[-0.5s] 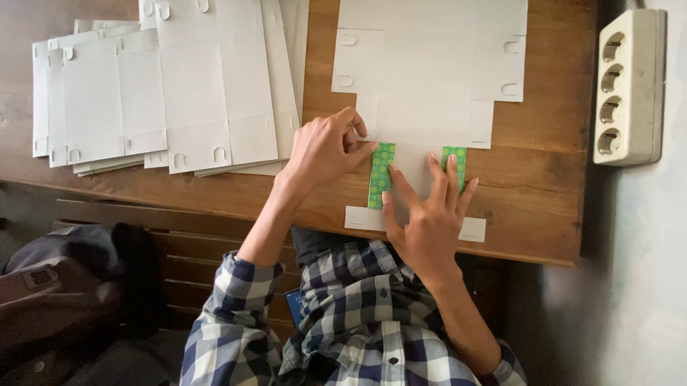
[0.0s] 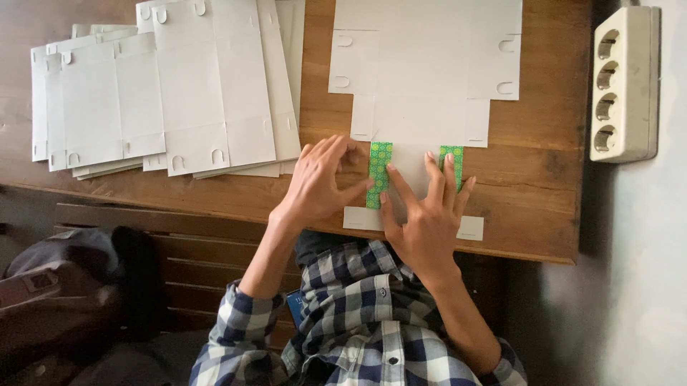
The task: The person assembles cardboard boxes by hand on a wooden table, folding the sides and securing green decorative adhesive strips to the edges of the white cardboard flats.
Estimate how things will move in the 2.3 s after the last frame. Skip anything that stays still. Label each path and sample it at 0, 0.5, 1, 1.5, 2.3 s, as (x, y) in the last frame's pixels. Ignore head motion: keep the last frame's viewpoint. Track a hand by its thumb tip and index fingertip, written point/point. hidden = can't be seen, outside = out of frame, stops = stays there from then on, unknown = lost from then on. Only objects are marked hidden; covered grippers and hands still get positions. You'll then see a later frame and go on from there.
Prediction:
white cardboard box flat with green printed side: (421, 113) (415, 112) (415, 110) (415, 114) (467, 173)
left hand: (368, 187)/(362, 155) (369, 201)/(365, 162) (369, 221)/(369, 158) (349, 189)/(389, 179) (327, 202)/(308, 190)
right hand: (385, 193)/(390, 171) (386, 193)/(386, 174) (385, 193)/(389, 173) (490, 202)/(448, 168) (530, 215)/(593, 153)

